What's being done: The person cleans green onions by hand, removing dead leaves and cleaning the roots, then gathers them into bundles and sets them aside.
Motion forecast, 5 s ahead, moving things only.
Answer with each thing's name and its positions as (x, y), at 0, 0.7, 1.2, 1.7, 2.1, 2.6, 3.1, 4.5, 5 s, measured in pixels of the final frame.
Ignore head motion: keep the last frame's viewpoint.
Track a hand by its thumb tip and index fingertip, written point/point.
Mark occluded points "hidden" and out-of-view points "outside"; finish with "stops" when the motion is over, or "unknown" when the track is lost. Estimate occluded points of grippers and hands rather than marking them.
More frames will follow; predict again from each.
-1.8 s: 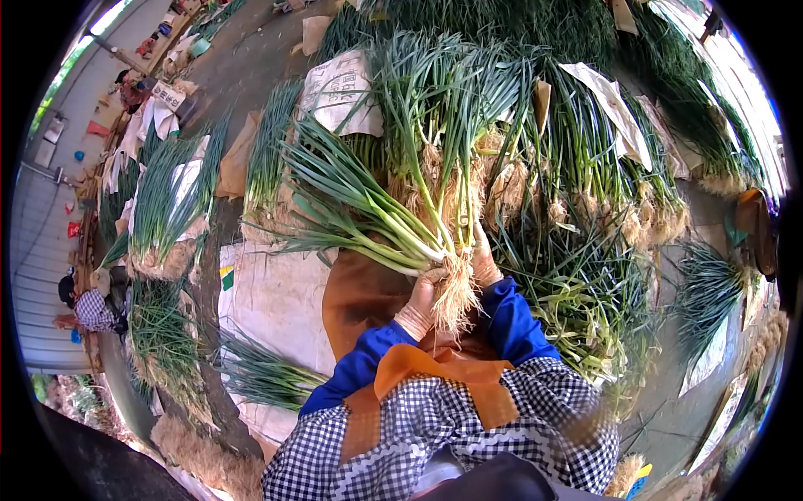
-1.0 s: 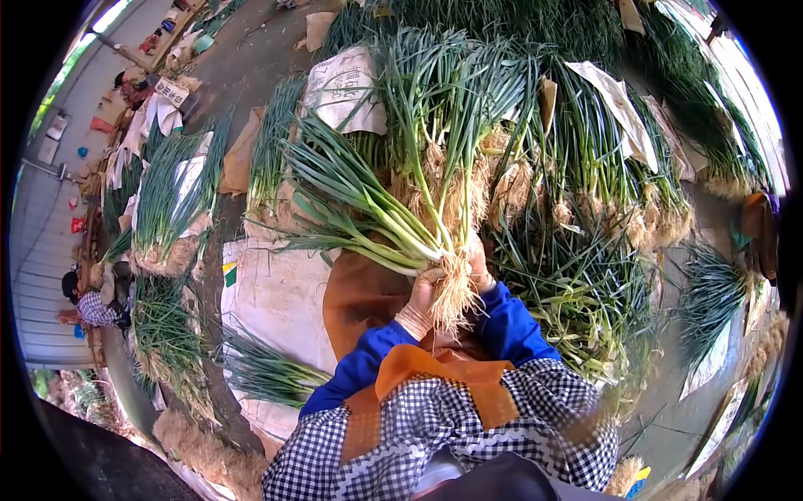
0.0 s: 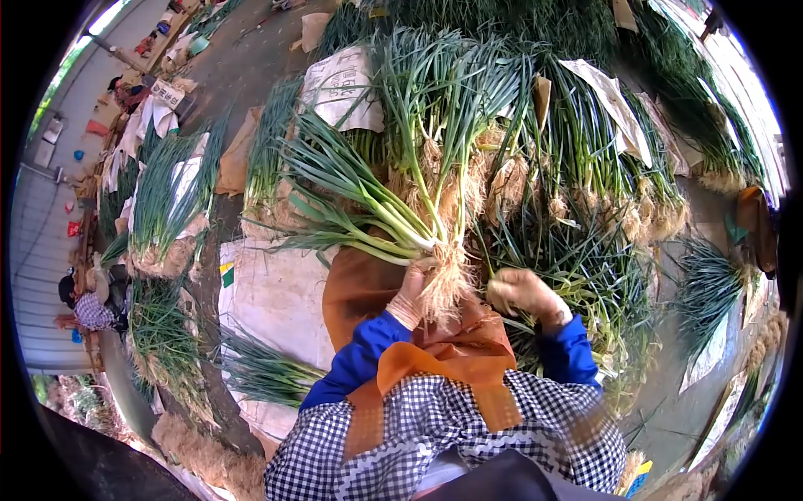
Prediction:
bunch of green onions: (391, 219) (235, 179) (186, 236) (139, 335) (283, 368) (275, 359) stops
bunch of green onions: hidden hidden hidden hidden hidden hidden (478, 196) (444, 197) (459, 217)
left hand: (437, 262)/(449, 252) (120, 265)/(138, 241) (56, 292)/(57, 275) (133, 329)/(137, 316) (326, 370)/(326, 363) (299, 340)/(288, 337) (484, 262)/(491, 262) (492, 254)/(478, 251) (479, 254)/(482, 256)
right hand: (492, 288)/(493, 294) (356, 169)/(336, 180) (366, 173)/(354, 170) (463, 174)/(454, 179) (494, 211)/(487, 222) (449, 151)/(470, 152) (476, 228)/(470, 232) (494, 225)/(490, 229) (502, 243)/(500, 254)

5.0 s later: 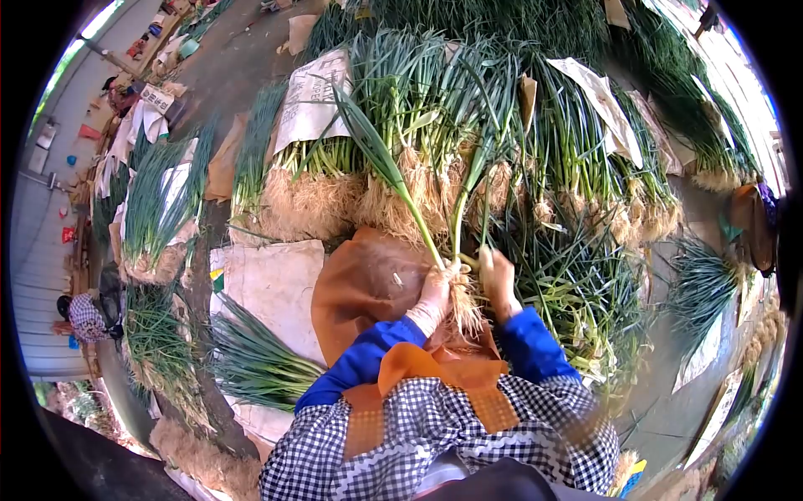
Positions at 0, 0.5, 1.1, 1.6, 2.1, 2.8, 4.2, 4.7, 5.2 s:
bunch of green onions: (437, 225) (439, 226) (436, 230) (441, 229) (435, 218) (360, 208) (397, 225) (405, 232) (412, 230)
left hand: (457, 262)/(461, 265) (454, 267)/(466, 268) (449, 268)/(455, 271) (469, 285)/(463, 269) (454, 261)/(467, 266) (416, 229)/(413, 226) (464, 263)/(454, 260) (471, 272)/(462, 264) (466, 267)/(458, 263)
right hand: (481, 252)/(480, 262) (469, 221)/(451, 222) (462, 243)/(462, 242) (471, 265)/(481, 254) (519, 291)/(531, 287) (477, 220)/(470, 222) (474, 232)/(484, 227) (467, 238)/(484, 242) (516, 318)/(521, 309)

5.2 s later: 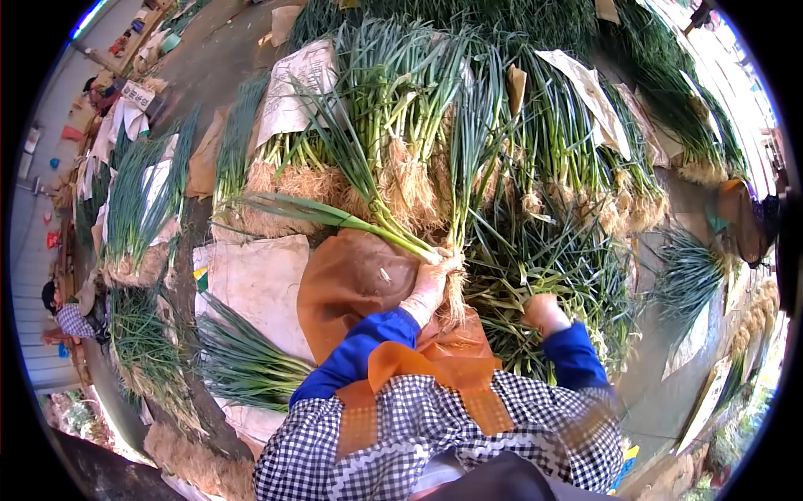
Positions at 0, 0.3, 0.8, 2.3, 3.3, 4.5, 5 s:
left hand: (458, 260)/(449, 256) (459, 264)/(449, 257) (456, 257)/(447, 251) (454, 257)/(453, 250) (453, 259)/(454, 253) (435, 251)/(443, 253) (432, 244)/(434, 241)
right hand: (508, 310)/(513, 301) (453, 206)/(468, 207) (529, 321)/(533, 314) (517, 294)/(520, 284) (467, 221)/(471, 236) (477, 228)/(472, 236) (503, 285)/(503, 293)

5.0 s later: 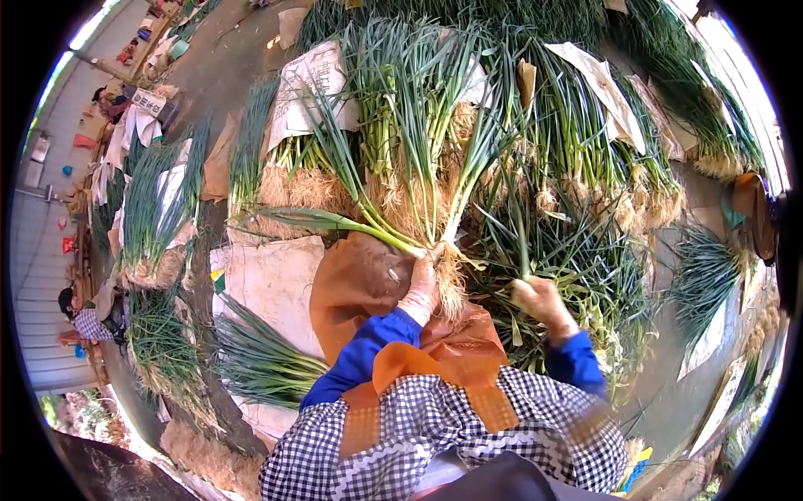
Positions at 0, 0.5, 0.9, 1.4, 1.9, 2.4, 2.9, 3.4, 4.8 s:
bunch of green onions: (409, 215) (420, 222) (424, 219) (424, 221) (424, 223) (421, 222) (408, 198) (337, 186) (402, 223)
left hand: (443, 245)/(446, 242) (455, 264)/(451, 249) (464, 261)/(459, 246) (462, 271)/(461, 250) (466, 268)/(457, 247) (462, 269)/(457, 250) (443, 253)/(455, 238) (375, 213)/(377, 200) (466, 266)/(465, 256)
right hand: (514, 287)/(515, 294) (461, 270)/(465, 271) (485, 268)/(497, 250) (499, 307)/(501, 310) (465, 293)/(469, 294) (487, 304)/(490, 303) (461, 204)/(443, 192) (458, 174)/(455, 176) (524, 295)/(521, 295)

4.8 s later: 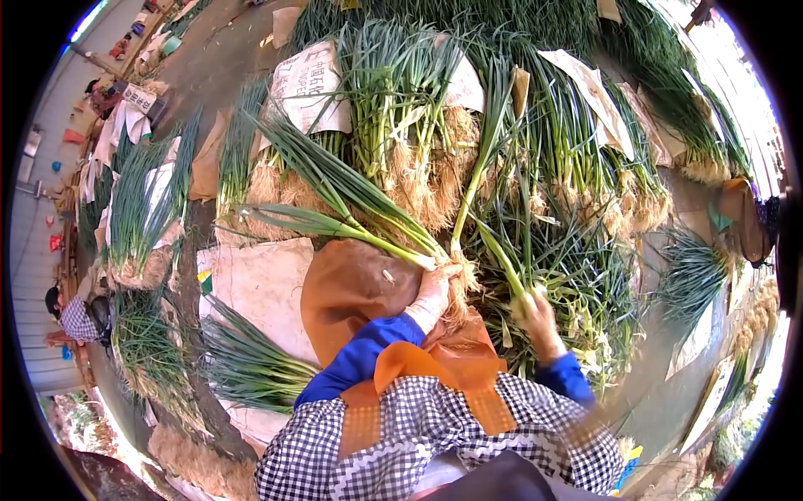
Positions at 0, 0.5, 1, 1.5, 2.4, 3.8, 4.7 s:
bunch of green onions: (395, 225) (392, 223) (383, 219) (375, 219) (378, 192) (400, 220) (398, 213)
left hand: (459, 268)/(458, 258) (451, 269)/(459, 263) (441, 250)/(447, 248) (430, 252)/(440, 250) (416, 263)/(424, 234) (461, 269)/(463, 255) (454, 267)/(461, 254)
right hand: (517, 297)/(513, 297) (469, 189)/(458, 194) (518, 305)/(518, 312) (446, 215)/(440, 218) (491, 253)/(495, 248) (496, 217)/(476, 231) (465, 272)/(464, 266)

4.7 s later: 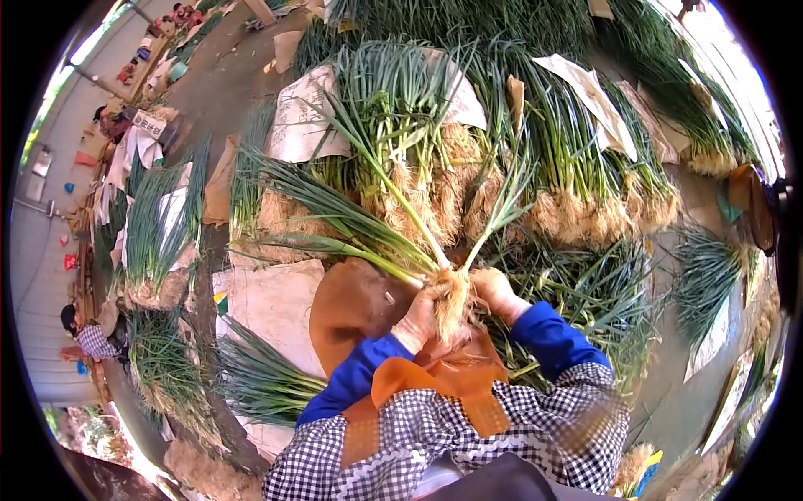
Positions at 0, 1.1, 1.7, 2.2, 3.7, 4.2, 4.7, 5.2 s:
bunch of green onions: (395, 235) (339, 235) (368, 247) (373, 244) (375, 239) (362, 246) (363, 242) (353, 246)
left hand: (451, 286)/(459, 272) (407, 262)/(410, 247) (451, 282)/(453, 269) (441, 277)/(443, 265) (422, 273)/(430, 262) (423, 278)/(429, 264) (417, 269)/(421, 258) (402, 278)/(414, 263)
right hand: (467, 288)/(466, 282) (446, 193)/(442, 203) (450, 206)/(453, 212) (524, 298)/(531, 300) (497, 287)/(502, 284) (436, 238)/(434, 241) (476, 255)/(474, 271) (429, 229)/(423, 233)

